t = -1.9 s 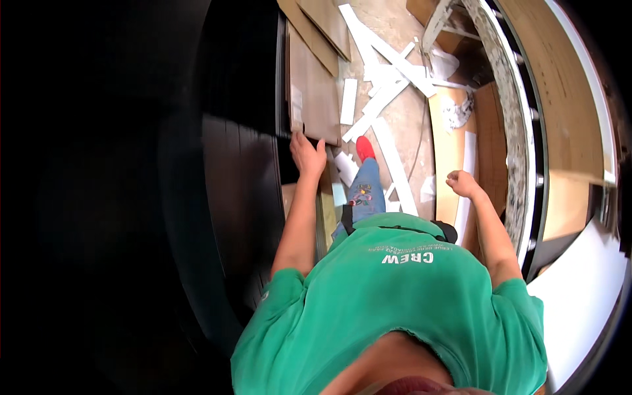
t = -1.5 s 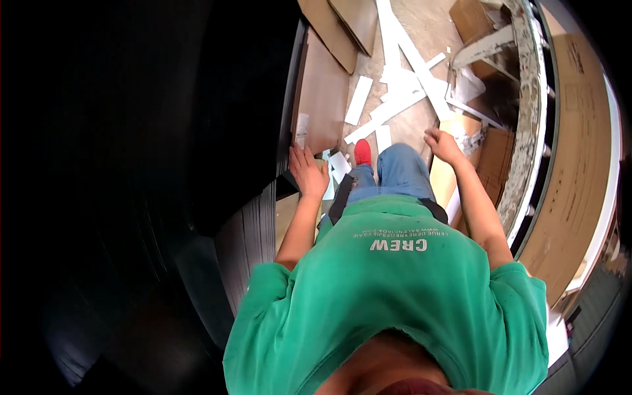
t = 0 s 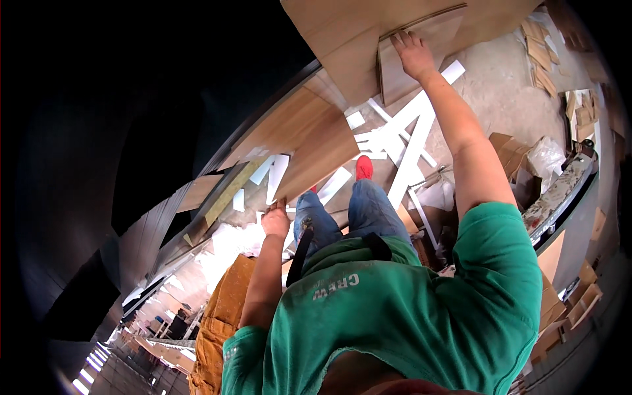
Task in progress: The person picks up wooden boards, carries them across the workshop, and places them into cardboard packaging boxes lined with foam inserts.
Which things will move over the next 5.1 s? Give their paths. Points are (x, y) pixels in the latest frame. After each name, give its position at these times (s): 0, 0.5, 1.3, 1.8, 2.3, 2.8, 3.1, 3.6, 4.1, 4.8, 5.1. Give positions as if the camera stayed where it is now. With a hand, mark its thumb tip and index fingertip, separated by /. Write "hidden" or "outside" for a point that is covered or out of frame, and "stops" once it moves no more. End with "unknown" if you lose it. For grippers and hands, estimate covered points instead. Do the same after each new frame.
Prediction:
light wood-grain board: (318, 156) (314, 153) (308, 147) (309, 148) (326, 143) (321, 153) (320, 178) (318, 178) (319, 179) (321, 178) (322, 184)
light wood-grain board: (419, 55) (417, 69) (336, 129) (329, 135) (331, 140) (328, 149) (327, 173) (323, 175) (323, 177) (326, 175) (327, 181)
pair of wood-grain boards: hidden hidden (416, 56) (416, 56) (416, 56) (416, 56) (416, 56) (416, 56) (417, 56) (419, 64) (413, 75)
left hand: (282, 212)/(282, 201) (281, 203)/(281, 196) (274, 185)/(268, 183) (263, 196)/(264, 188) (281, 196)/(277, 188) (282, 197)/(280, 196) (284, 215)/(281, 217) (286, 222)/(284, 221) (290, 222)/(288, 219) (290, 223)/(287, 219) (294, 229)/(292, 224)
right hand: (409, 54)/(394, 35) (429, 84)/(429, 84) (291, 187)/(295, 186) (298, 171)/(295, 167) (297, 182)/(296, 179) (311, 176)/(314, 176) (314, 190)/(312, 187) (381, 80)/(381, 73) (403, 52)/(392, 36) (417, 55)/(406, 42) (428, 80)/(431, 83)

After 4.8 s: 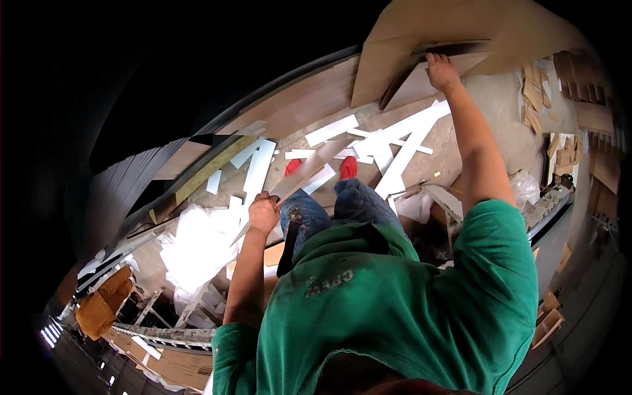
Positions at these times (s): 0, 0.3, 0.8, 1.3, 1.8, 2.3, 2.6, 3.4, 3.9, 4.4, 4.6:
light wood-grain board: (310, 168) (309, 175) (303, 190) (295, 194) (293, 194) (293, 193) (295, 195) (259, 251) (216, 274) (203, 289) (207, 302)
light wood-grain board: (312, 168) (311, 175) (305, 188) (297, 192) (295, 193) (295, 192) (297, 194) (260, 250) (215, 272) (201, 288) (206, 301)
pair of wood-grain boards: (431, 79) (421, 88) (317, 104) (293, 126) (295, 125) (295, 128) (295, 133) (319, 132) (231, 167) (140, 270) (130, 295)
left hand: (279, 206)/(277, 201) (282, 212)/(281, 207) (292, 221)/(291, 215) (294, 218)/(295, 216) (292, 220)/(292, 217) (293, 220)/(293, 218) (293, 220)/(293, 218) (258, 265)/(256, 265) (230, 284)/(229, 284) (224, 298)/(227, 298) (220, 310)/(226, 312)
right hand: (436, 70)/(429, 56) (439, 94)/(440, 98) (343, 118)/(338, 120) (276, 115)/(275, 110) (285, 112)/(281, 107) (285, 118)/(281, 112) (288, 124)/(281, 119) (315, 129)/(316, 120) (196, 180)/(198, 167) (126, 256)/(126, 248) (119, 269)/(120, 262)

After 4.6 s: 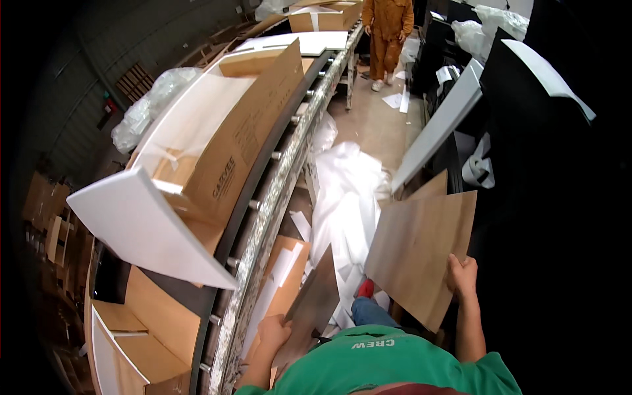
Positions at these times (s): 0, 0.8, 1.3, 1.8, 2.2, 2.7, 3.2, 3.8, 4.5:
light wood-grain board: (310, 306) (333, 192) (330, 156) (335, 135) (342, 75) (285, 101) (254, 98) (217, 129) (216, 129)
light wood-grain board: (312, 306) (334, 191) (331, 154) (337, 133) (344, 73) (288, 95) (254, 92) (218, 123) (217, 126)
pair of wood-grain boards: (423, 252) (398, 77) (363, 34) (378, 36) (378, 19) hidden hidden hidden hidden
left hand: (291, 322)/(285, 323) (317, 211)/(311, 215) (318, 171)/(318, 172) (325, 145)/(323, 147) (325, 62)/(322, 62) (267, 44)/(257, 57) (193, 122)/(197, 136) (169, 167)/(164, 183) (348, 222)/(352, 226)
right hand: (451, 256)/(452, 265) (438, 101)/(438, 105) (432, 38)/(432, 37) (421, 32)/(419, 33) (386, 140)/(387, 149) (373, 89)/(368, 98) (312, 25)/(314, 29) (253, 55)/(256, 57) (215, 90)/(210, 96)

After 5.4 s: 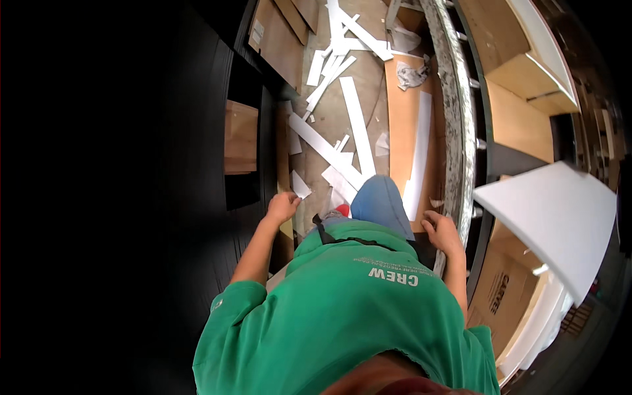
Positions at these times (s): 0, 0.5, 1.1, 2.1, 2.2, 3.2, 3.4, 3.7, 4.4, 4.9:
light wood-grain board: (278, 44) (278, 44) (275, 40) (306, 43) (307, 43) (309, 47) (299, 27) (312, 1) outside outside
light wood-grain board: (308, 12) (308, 12) (308, 12) (301, 7) (300, 7) (327, 4) (339, 4) (327, 27) (343, 7) (360, 0)
left hand: (302, 199)/(299, 198) (301, 84)/(286, 80) (281, 53)/(262, 51) (307, 49)/(300, 52) (310, 48)/(304, 51) (308, 47)/(306, 51) (296, 20)/(293, 25) outside outside outside
right hand: (427, 222)/(429, 215) (406, 80)/(406, 79) (387, 9)/(387, 9) outside outside outside outside outside outside outside

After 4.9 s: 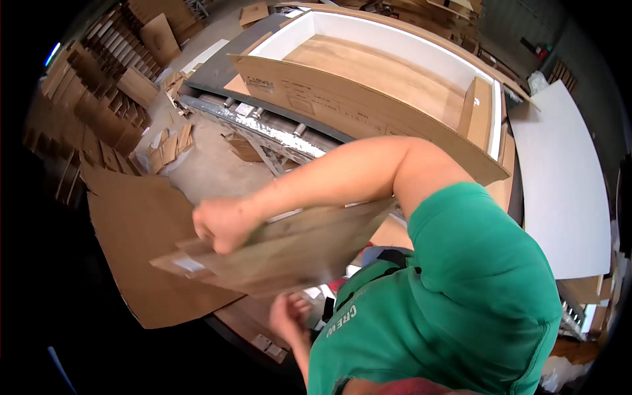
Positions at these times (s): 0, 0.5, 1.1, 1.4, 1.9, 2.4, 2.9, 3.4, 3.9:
light wood-grain board: (281, 252) (331, 105) (368, 98) (397, 98) (382, 90) (382, 90) (382, 90) hidden hidden
light wood-grain board: (294, 249) (327, 105) (361, 92) (389, 94) (376, 87) (376, 87) (376, 87) hidden hidden
left hand: (279, 299)/(289, 296) (217, 205)/(234, 174) (243, 74)/(249, 70) (295, 54)/(292, 51) (279, 66)/(279, 65) (341, 83)/(344, 80) (405, 187)/(409, 184) (510, 321)/(509, 319) (541, 326)/(541, 326)
right hand: (225, 243)/(225, 239) (503, 38)/(489, 22) (500, 113)/(493, 112) (495, 103)/(489, 108) (460, 85)/(463, 94) (496, 185)/(501, 180) (420, 362)/(417, 363) (456, 388)/(453, 389) (433, 367)/(427, 369)

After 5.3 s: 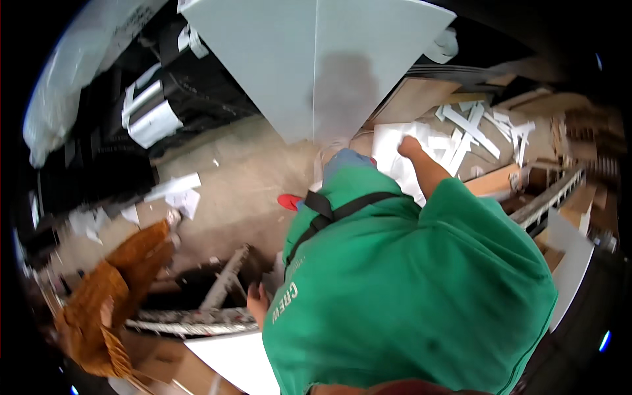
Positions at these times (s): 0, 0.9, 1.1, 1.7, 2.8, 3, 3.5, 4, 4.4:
left hand: (260, 285)/(255, 283) (231, 302)/(232, 301) (220, 290)/(221, 289) (185, 241)/(186, 242) (174, 234)/(177, 236) (182, 248)/(186, 250) (215, 280)/(218, 280) (144, 327)/(141, 332) (158, 375)/(159, 392)
right hand: (400, 146)/(403, 146) (309, 160)/(310, 158) (280, 161)/(281, 160) (339, 191)/(340, 189) (292, 151)/(294, 148) (282, 153)/(282, 150) (286, 128)/(291, 127) (143, 194)/(145, 192) (140, 193)/(141, 191)

